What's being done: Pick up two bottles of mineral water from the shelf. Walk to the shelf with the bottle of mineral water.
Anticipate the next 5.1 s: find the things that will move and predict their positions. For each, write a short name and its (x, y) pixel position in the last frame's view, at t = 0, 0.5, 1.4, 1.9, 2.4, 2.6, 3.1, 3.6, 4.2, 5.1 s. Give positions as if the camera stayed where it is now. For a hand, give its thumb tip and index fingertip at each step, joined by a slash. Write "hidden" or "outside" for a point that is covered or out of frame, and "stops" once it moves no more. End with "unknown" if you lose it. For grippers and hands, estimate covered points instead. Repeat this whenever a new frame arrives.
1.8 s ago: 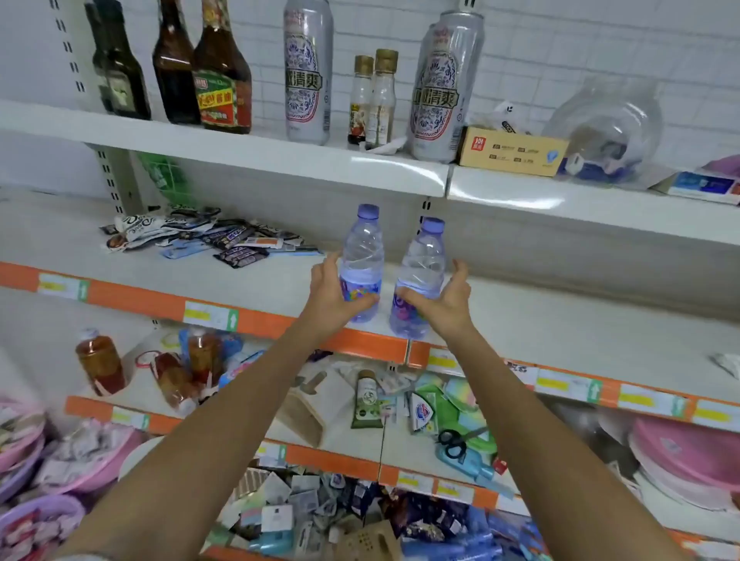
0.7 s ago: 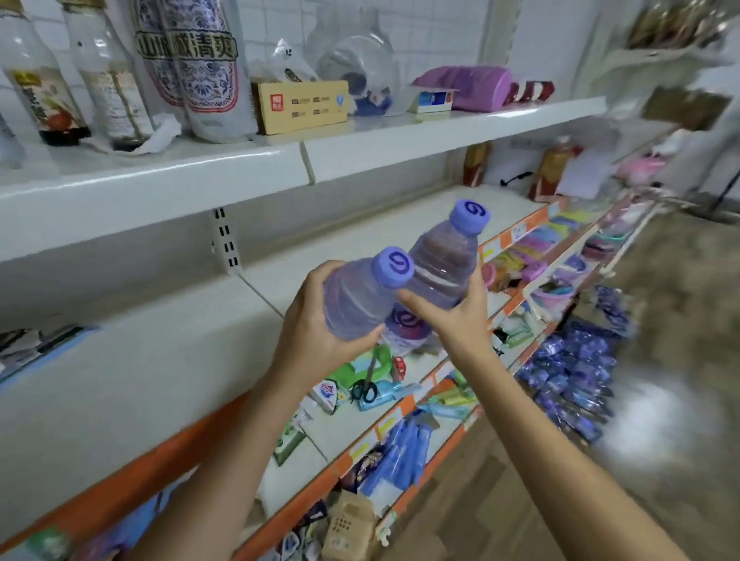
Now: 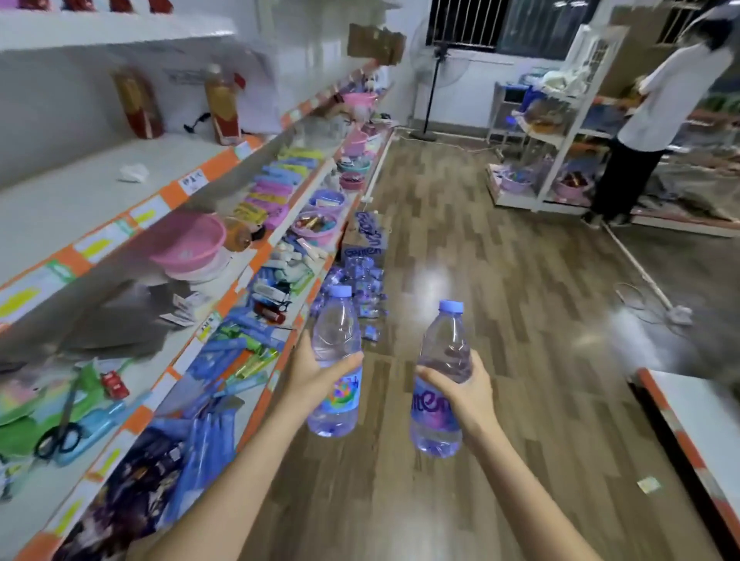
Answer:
clear water bottle with blue cap: (336, 364) (438, 308) (496, 200) (487, 171) (492, 146) (495, 142) (478, 138) (446, 147) (458, 174) (395, 272)
clear water bottle with blue cap: (441, 379) (510, 335) (542, 225) (522, 188) (519, 166) (520, 157) (490, 142) (458, 135) (433, 166) (390, 269)
left hand: (367, 358)/(331, 328) (459, 312)/(436, 299) (503, 207)/(493, 198) (495, 174)/(477, 177) (500, 148)/(482, 154) (498, 148)/(487, 149) (475, 146)/(466, 142) (445, 153)/(436, 150) (457, 162)/(453, 178) (398, 269)/(388, 274)
right hand: (417, 375)/(437, 352) (494, 317)/(510, 312) (532, 211)/(544, 206) (516, 176)/(523, 176) (514, 157)/(519, 155) (516, 150)/(519, 147) (490, 142)/(489, 137) (461, 132)/(455, 136) (439, 164)/(428, 162) (397, 269)/(387, 265)

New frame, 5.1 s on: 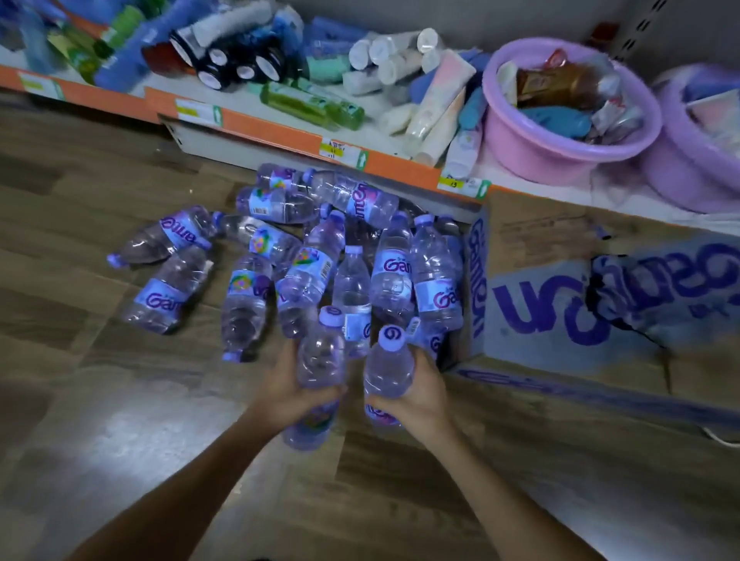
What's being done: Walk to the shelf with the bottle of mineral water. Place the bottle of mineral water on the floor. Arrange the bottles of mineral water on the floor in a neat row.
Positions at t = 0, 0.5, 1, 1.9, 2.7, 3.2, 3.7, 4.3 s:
clear water bottle with blue cap: (317, 376) (326, 377) (333, 388) (495, 418) (384, 382) (347, 393) (310, 314) (310, 314)
clear water bottle with blue cap: (388, 375) (382, 375) (398, 392) (537, 424) (436, 408) (395, 376) (407, 316) (407, 316)
clear water bottle with blue cap: (353, 298) (353, 298) (353, 298) (353, 298) (353, 298) (353, 298) (349, 291) (350, 317)
left hand: (346, 395)/(321, 348) (353, 417)/(328, 360) (340, 389)/(332, 360) (517, 395)/(518, 369) (396, 350)/(385, 337) (374, 335)/(375, 318) (366, 328)/(366, 303) (403, 251)/(396, 228)
right hand: (364, 400)/(390, 356) (361, 394)/(380, 353) (398, 380)/(407, 357) (555, 410)/(554, 387) (441, 386)/(436, 364) (389, 319)/(403, 305) (406, 293)/(411, 285) (452, 208)/(446, 209)

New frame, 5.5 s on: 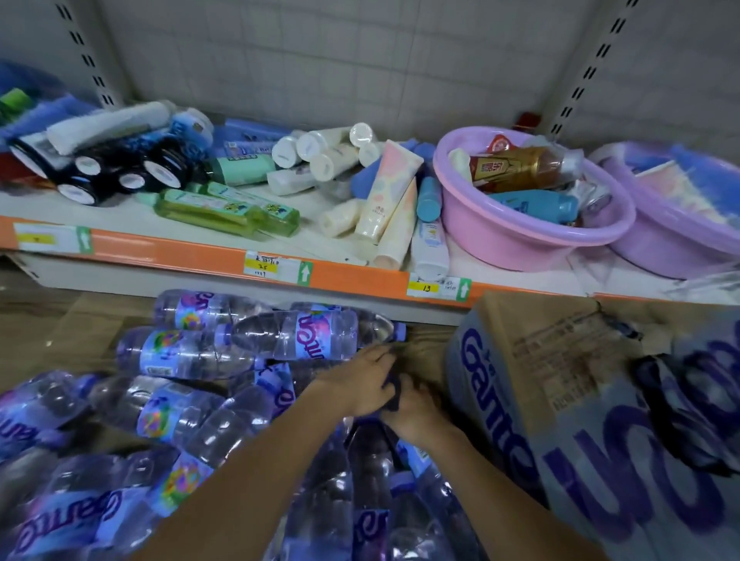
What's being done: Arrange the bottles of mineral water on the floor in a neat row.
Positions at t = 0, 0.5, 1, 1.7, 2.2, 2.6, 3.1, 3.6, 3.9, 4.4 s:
clear water bottle with blue cap: (425, 468) (406, 431) (426, 453) (422, 390) (428, 360) (425, 347) (436, 338) (432, 345) (427, 338) (427, 338)
clear water bottle with blue cap: (358, 325) (358, 345) (332, 367) (331, 326) (364, 337) (357, 341) (391, 333) (383, 328) stops
clear water bottle with blue cap: (291, 333) (291, 333) (291, 333) (291, 333) (291, 333) (291, 333) (291, 333) (291, 333) (291, 333) (253, 383)
clear water bottle with blue cap: (298, 379) (298, 379) (298, 379) (298, 379) (298, 379) (298, 379) (298, 379) (298, 379) (298, 379) (248, 437)
left hand: (389, 383)/(393, 349) (367, 350)/(367, 315) (350, 391)/(347, 343) (348, 329)/(337, 303) (362, 333)/(370, 300) (376, 309)/(356, 291) (395, 307)/(408, 287) (363, 305)/(369, 263) (144, 392)/(145, 387) (204, 404)/(196, 371)
right hand: (372, 412)/(393, 384) (373, 400)/(404, 382) (386, 412)/(401, 398) (426, 374)/(426, 347) (451, 328)/(431, 322) (429, 329)/(432, 307) (452, 305)/(442, 297) (443, 303)/(428, 278) (311, 369)/(302, 368) (299, 445)/(304, 413)

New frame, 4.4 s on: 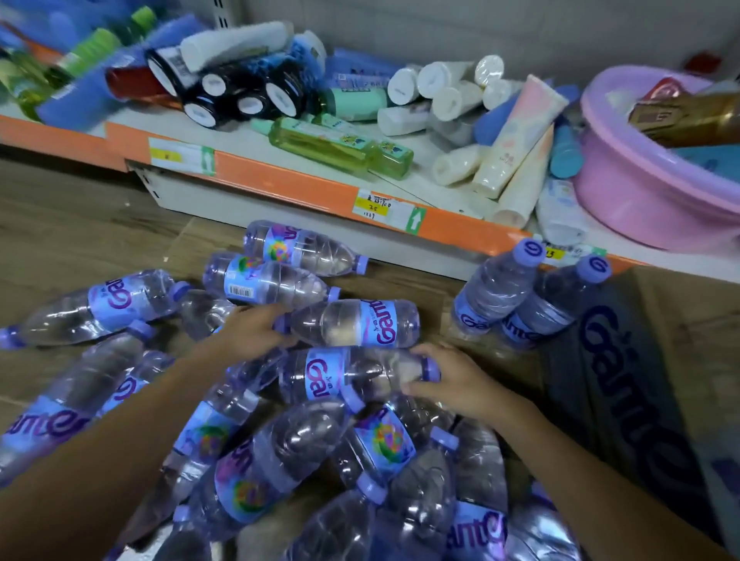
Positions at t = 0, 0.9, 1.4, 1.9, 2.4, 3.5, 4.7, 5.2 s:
clear water bottle with blue cap: (541, 534) (541, 534) (541, 534) (541, 534) (541, 534) (541, 534) (541, 534) outside
clear water bottle with blue cap: (414, 497) (414, 497) (414, 497) (414, 497) (414, 497) (414, 497) (414, 497) (368, 528)
clear water bottle with blue cap: (476, 492) (476, 492) (476, 492) (476, 492) (470, 501) (573, 371) (561, 386) (565, 368)
clear water bottle with blue cap: (353, 324) (385, 269) (394, 266) (395, 265) (401, 259) stops
clear water bottle with blue cap: (353, 374) (440, 276) (442, 280) (442, 279) (456, 267) stops
clear water bottle with blue cap: (391, 434) (391, 434) (391, 434) (391, 434) (369, 381) (502, 375) (495, 335) (490, 338)
left hand: (305, 335)/(295, 304) (396, 224)/(408, 210) (409, 236)/(411, 210) (410, 233)/(411, 203) (424, 356)/(375, 326) (560, 383)/(543, 359) (519, 338)/(511, 287) (436, 461)/(437, 454)
right hand: (396, 392)/(399, 363) (472, 237)/(453, 219) (460, 255)/(451, 238) (454, 253)/(452, 234) (455, 400)/(466, 402) (588, 331)/(584, 311) (584, 370)/(580, 344) (427, 498)/(444, 504)

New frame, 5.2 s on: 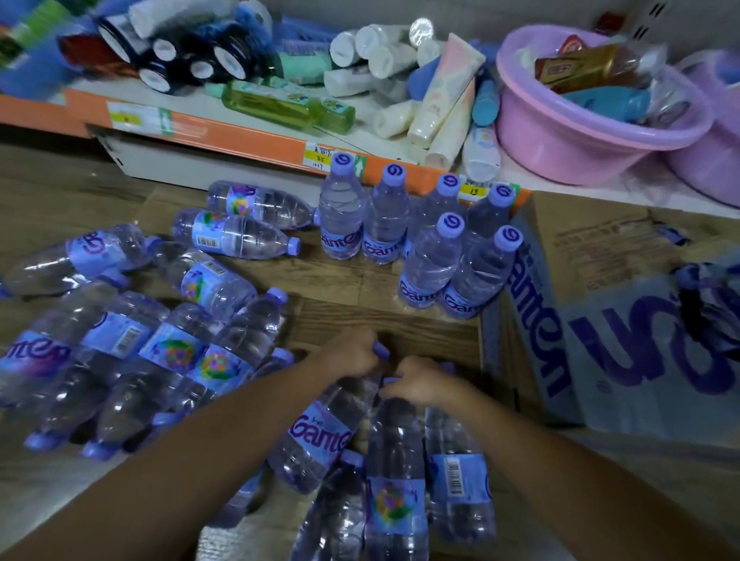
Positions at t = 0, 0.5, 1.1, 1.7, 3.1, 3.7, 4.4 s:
clear water bottle with blue cap: (245, 463) (245, 463) (245, 463) (245, 463) (240, 447) (254, 402) (411, 326)
clear water bottle with blue cap: (397, 474) (362, 308) (361, 261) (372, 253) (382, 247) stops
clear water bottle with blue cap: (327, 419) (320, 264) (313, 240) (316, 242) (330, 230) stops
clear water bottle with blue cap: (457, 463) (457, 463) (457, 463) (457, 463) (454, 456) (445, 441) (466, 357)
left hand: (384, 366)/(386, 363) (331, 248)/(327, 223) (324, 210)/(318, 189) (327, 216)/(322, 196) (302, 362)/(292, 352) (298, 336)/(289, 333) (406, 306)/(409, 292)
right hand: (375, 392)/(391, 398) (370, 285)/(382, 277) (358, 234)/(380, 215) (369, 216)/(393, 203) (423, 377)/(436, 371) (414, 369)/(434, 370) (467, 323)/(483, 317)

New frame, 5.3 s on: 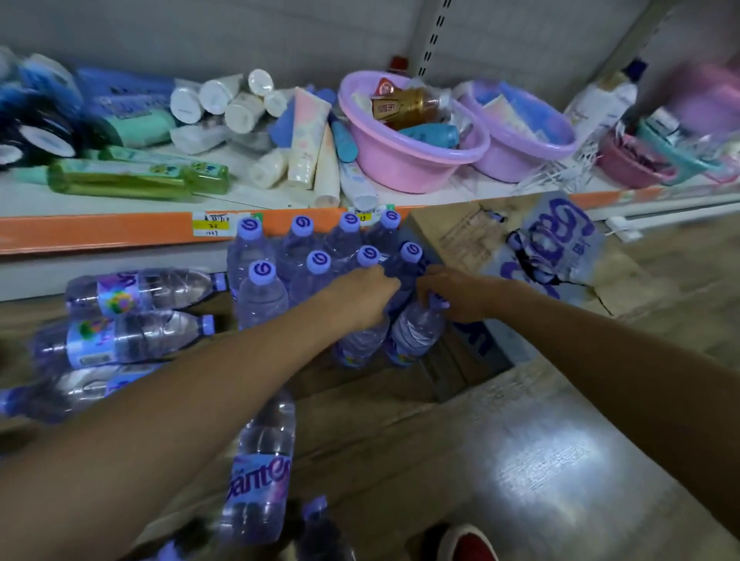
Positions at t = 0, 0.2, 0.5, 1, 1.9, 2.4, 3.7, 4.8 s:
clear water bottle with blue cap: (362, 333) (362, 338) (358, 337) (360, 335) (370, 319) stops
clear water bottle with blue cap: (416, 330) (417, 333) (416, 331) (415, 326) (416, 313) stops
clear water bottle with blue cap: (141, 291) (141, 291) (141, 291) (141, 291) (141, 291) (121, 288) (202, 299) (204, 274)
clear water bottle with blue cap: (120, 339) (120, 339) (120, 339) (120, 339) (120, 339) (111, 338) (111, 301) (133, 284)
left hand: (379, 302)/(379, 293) (368, 308)/(372, 297) (372, 307)/(350, 293) (378, 312)/(369, 288) (417, 295)/(386, 300) (192, 310)/(188, 297) (120, 274)/(118, 254) (142, 247)/(118, 226)
right hand: (440, 313)/(427, 303) (421, 316)/(429, 298) (435, 306)/(426, 299) (424, 297)/(422, 283) (393, 239)/(409, 242) (141, 264)/(144, 280) (197, 271)/(166, 263) (188, 249)/(176, 231)

